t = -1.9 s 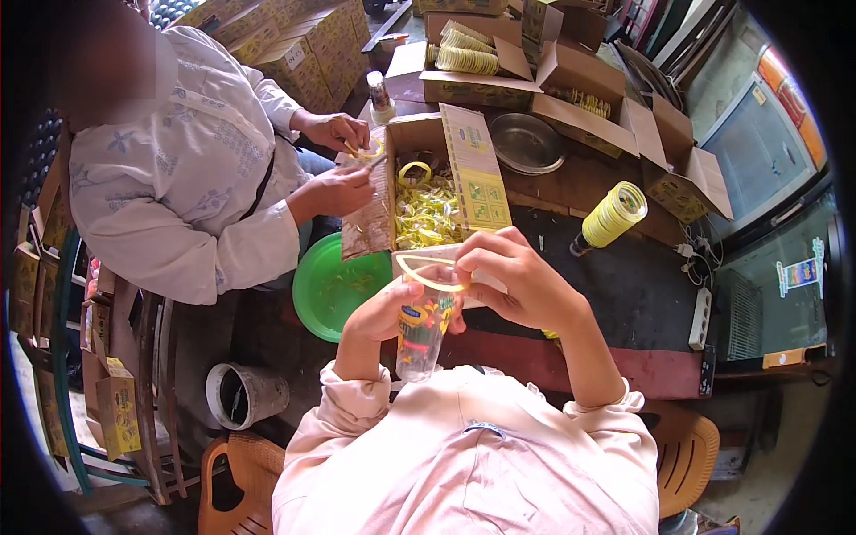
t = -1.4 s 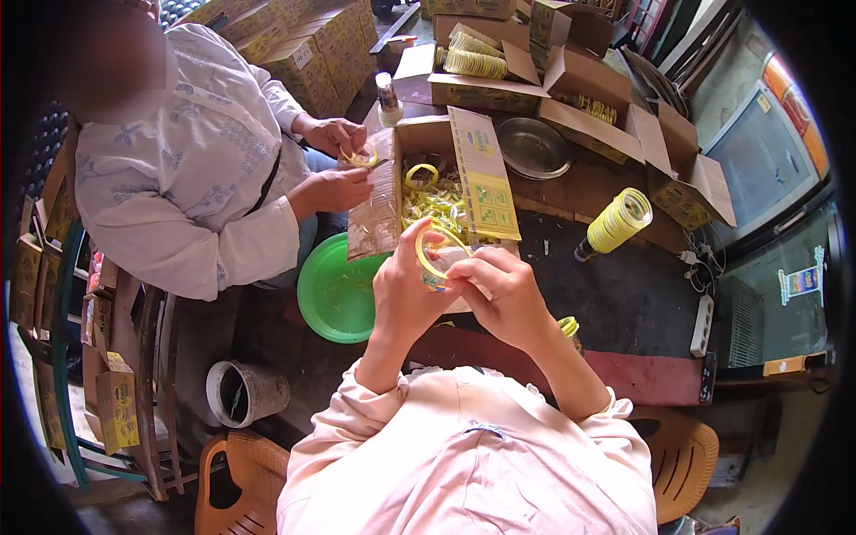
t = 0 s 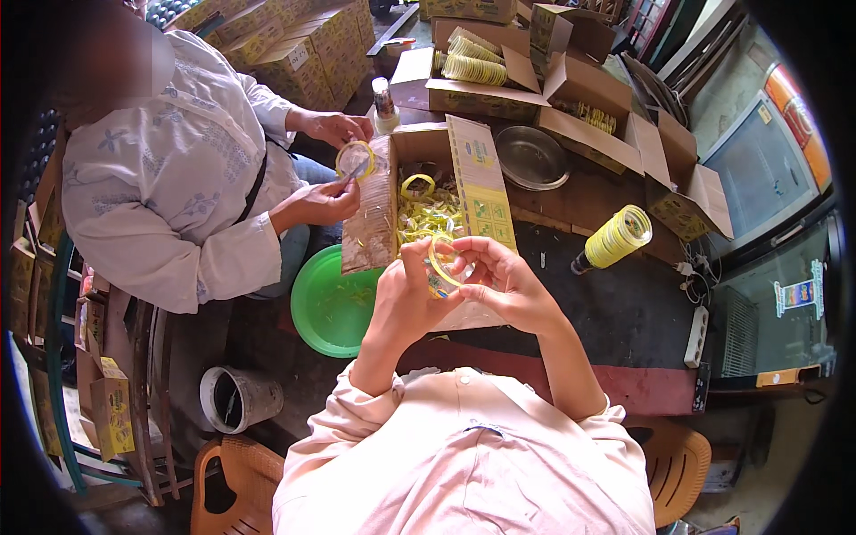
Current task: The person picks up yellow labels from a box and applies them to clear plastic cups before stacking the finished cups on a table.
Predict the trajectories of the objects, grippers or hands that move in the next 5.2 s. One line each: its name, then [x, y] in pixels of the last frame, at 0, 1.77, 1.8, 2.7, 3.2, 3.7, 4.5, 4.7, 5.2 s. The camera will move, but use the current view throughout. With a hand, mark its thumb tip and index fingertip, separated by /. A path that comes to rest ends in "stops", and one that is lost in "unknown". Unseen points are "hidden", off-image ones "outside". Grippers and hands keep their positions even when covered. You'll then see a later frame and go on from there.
clear printed plastic cup with yellow rim: [445, 267] [676, 225] [683, 222] [627, 230] [625, 221] hidden hidden hidden hidden
tall stack of yellow-rimmed cups: [614, 239] [614, 239] [614, 239] [614, 239] [617, 238] [616, 239] [630, 301] [630, 297] [616, 219]
left hand: [463, 288]/[427, 245] [509, 334]/[485, 273] [503, 330]/[478, 273] [490, 327]/[462, 275] [478, 324]/[443, 271] [492, 332]/[465, 277] [590, 310]/[601, 266] [586, 318]/[592, 288] [616, 287]/[612, 268]
right hand: [457, 296]/[450, 248] [658, 243]/[685, 202] [678, 230]/[703, 191] [608, 245]/[627, 203] [622, 241]/[633, 198] [609, 240]/[638, 202] [643, 316]/[666, 302] [653, 306]/[667, 287] [675, 270]/[697, 240]

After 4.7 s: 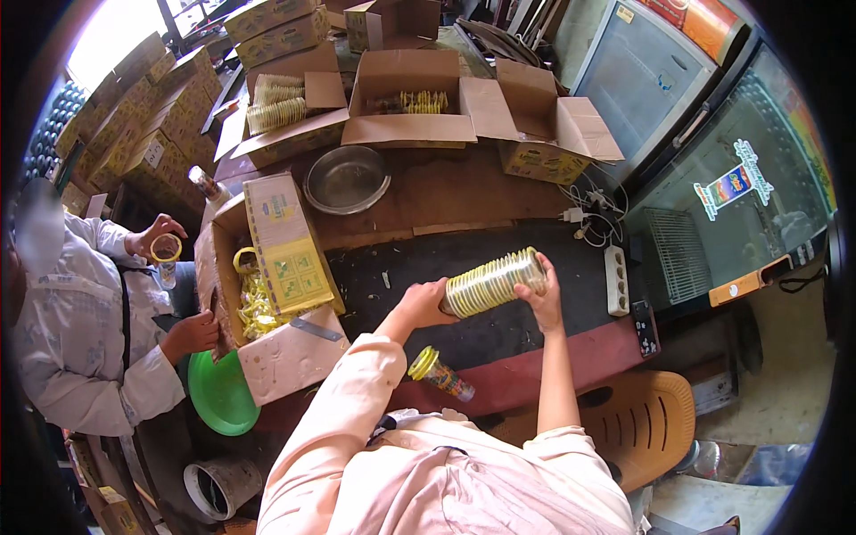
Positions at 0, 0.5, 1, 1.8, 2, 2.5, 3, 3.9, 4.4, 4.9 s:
tall stack of yellow-rimmed cups: [490, 285] [348, 250] [224, 318] [206, 344] [199, 346] [192, 346] [193, 339] [197, 336] [197, 337] [192, 344]
left hand: [451, 323]/[448, 288] [396, 316]/[389, 294] [314, 362]/[310, 341] [300, 389]/[295, 362] [294, 391]/[290, 367] [284, 392]/[280, 368] [282, 389]/[278, 362] [284, 394]/[279, 359] stops
right hand: [516, 287]/[535, 255] [438, 281]/[467, 224] [311, 414]/[312, 358] [278, 435]/[279, 373] [271, 436]/[272, 374] [252, 427]/[251, 365] [241, 420]/[240, 354] [237, 404]/[226, 345] [236, 402]/[223, 342] [230, 404]/[220, 336]

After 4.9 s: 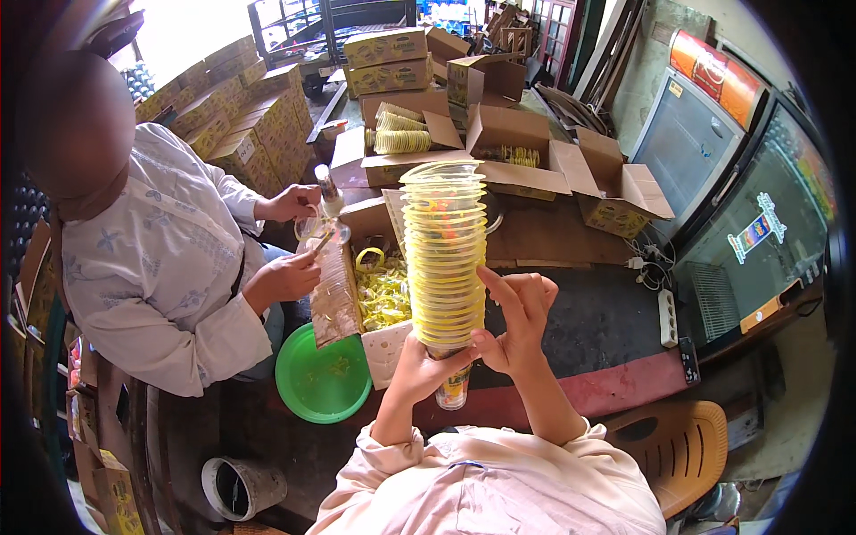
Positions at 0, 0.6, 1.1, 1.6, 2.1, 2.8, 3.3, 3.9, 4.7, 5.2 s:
tall stack of yellow-rimmed cups: [445, 272] [449, 274] [450, 276] [455, 276] [457, 277] [462, 283] [466, 291] [467, 308] [560, 283] [545, 268]
left hand: [475, 349]/[470, 320] [475, 352]/[472, 327] [476, 355]/[472, 332] [478, 356]/[474, 335] [478, 356]/[475, 337] [480, 362]/[477, 341] [481, 371]/[476, 347] [479, 390]/[473, 365] [545, 332]/[533, 285] [523, 383]/[516, 371]
right hand: [461, 332]/[483, 267] [462, 326]/[485, 262] [463, 324]/[490, 258] [469, 315]/[496, 248] [473, 306]/[502, 240] [483, 301]/[512, 232] [491, 298]/[524, 231] [499, 322]/[538, 245] [540, 307]/[597, 251] [526, 280]/[577, 240]

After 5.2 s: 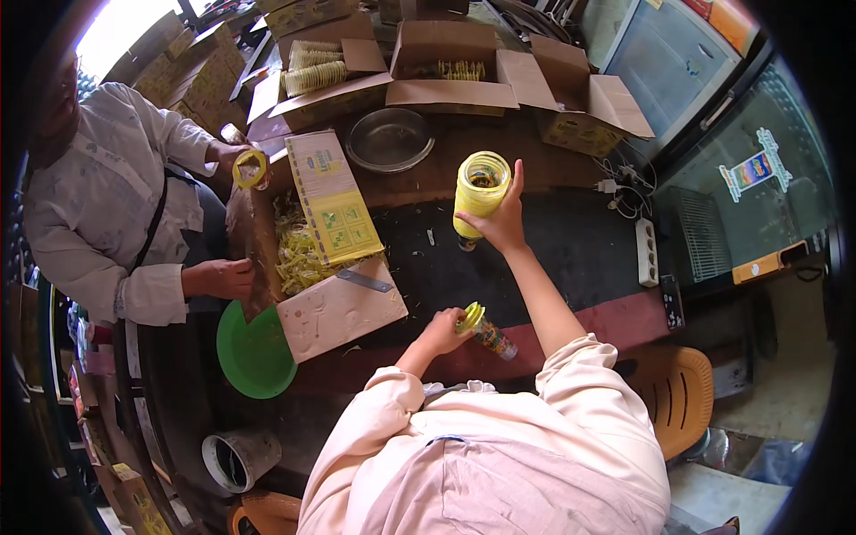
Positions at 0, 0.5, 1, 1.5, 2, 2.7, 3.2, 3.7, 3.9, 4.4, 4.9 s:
short stack of yellow-rimmed cups: [487, 332] [485, 312] [472, 282] [462, 272] [457, 276] [455, 299] [477, 314] [464, 303] stops
clear printed plastic cup with yellow rim: hidden hidden hidden hidden hidden [520, 296] [508, 292] [329, 296] [306, 307] [292, 301] [285, 272]
left hand: [473, 332]/[465, 317] [468, 311]/[463, 303] [451, 281]/[446, 278] [443, 278]/[437, 272] [450, 288]/[442, 283] [446, 295]/[438, 290] [482, 337]/[476, 271] [347, 322]/[308, 280] [328, 330]/[293, 283] [310, 315]/[300, 299] [302, 284]/[285, 260]
right hand: [458, 213]/[520, 161] [463, 216]/[520, 159] [459, 213]/[511, 155] [464, 216]/[514, 153] [453, 304]/[465, 261] [511, 307]/[527, 283] [500, 312]/[515, 273] [355, 303]/[347, 255] [295, 296]/[278, 269] [275, 285]/[283, 273] [274, 238]/[285, 234]

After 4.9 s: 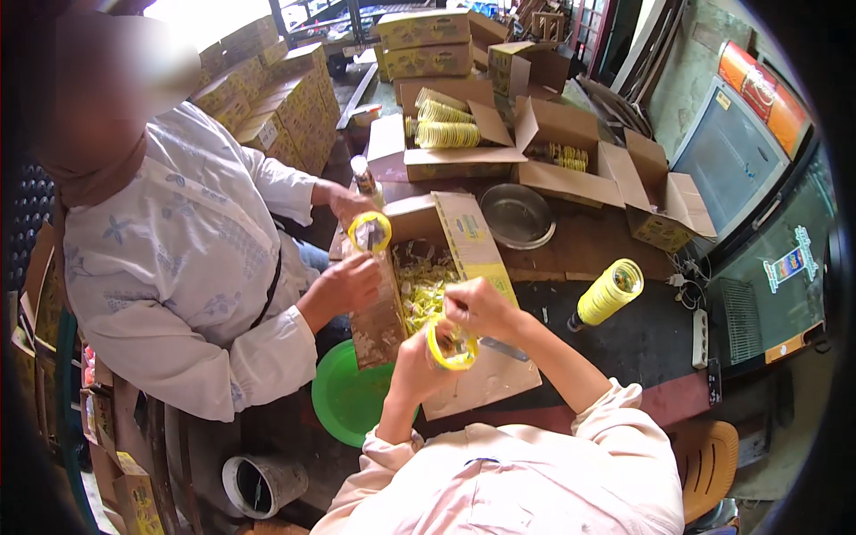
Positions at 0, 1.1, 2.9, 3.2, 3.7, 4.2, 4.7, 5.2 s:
clear printed plastic cup with yellow rim: [452, 342] [434, 335] [421, 349] [432, 353] [415, 340] [424, 339] [431, 346] [428, 339]
left hand: [468, 356]/[453, 331] [445, 357]/[417, 319] [443, 352]/[421, 324] [455, 358]/[433, 329] [440, 351]/[409, 319] [443, 350]/[408, 319] [456, 360]/[439, 332] [447, 344]/[429, 323]
right hand: [446, 308]/[456, 306] [426, 321]/[428, 311] [419, 330]/[415, 319] [427, 344]/[411, 330] [442, 286]/[450, 289] [420, 326]/[419, 311] [423, 328]/[424, 323] [420, 294]/[422, 292]

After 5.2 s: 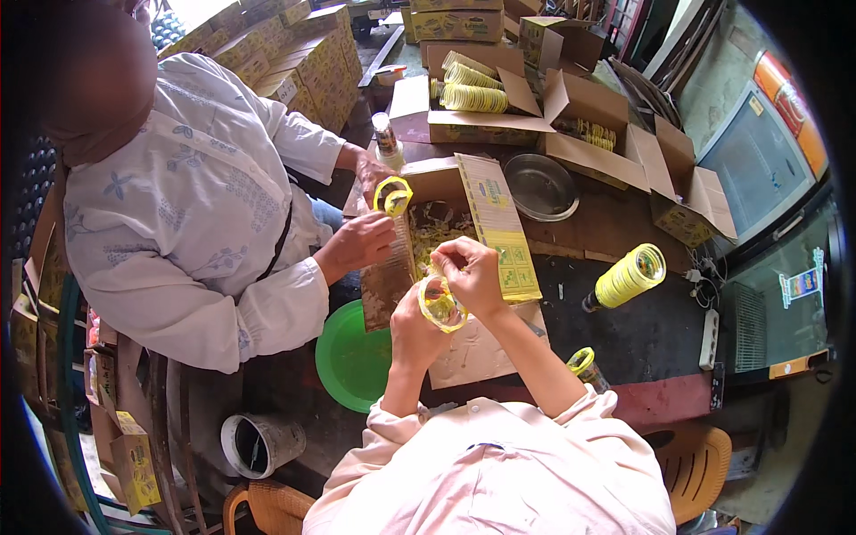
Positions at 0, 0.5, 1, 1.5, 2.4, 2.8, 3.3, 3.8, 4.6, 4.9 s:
clear printed plastic cup with yellow rim: [441, 304] [428, 309] [441, 304] [444, 314] [439, 308] [439, 308] [428, 328] [437, 329] [455, 344] [458, 346]
left hand: [460, 311]/[443, 287] [450, 316]/[421, 290] [462, 317]/[423, 280] [465, 337]/[457, 303] [453, 310]/[436, 286] [456, 311]/[437, 287] [443, 321]/[422, 301] [464, 336]/[446, 305] [479, 355]/[465, 323] [478, 352]/[465, 322]
right hand: [436, 256]/[438, 254] [456, 244]/[455, 242] [433, 293]/[436, 277] [437, 300]/[434, 292] [450, 247]/[454, 248] [433, 280]/[444, 274] [484, 237]/[487, 241] [442, 302]/[438, 269] [443, 325]/[442, 314] [445, 324]/[446, 312]

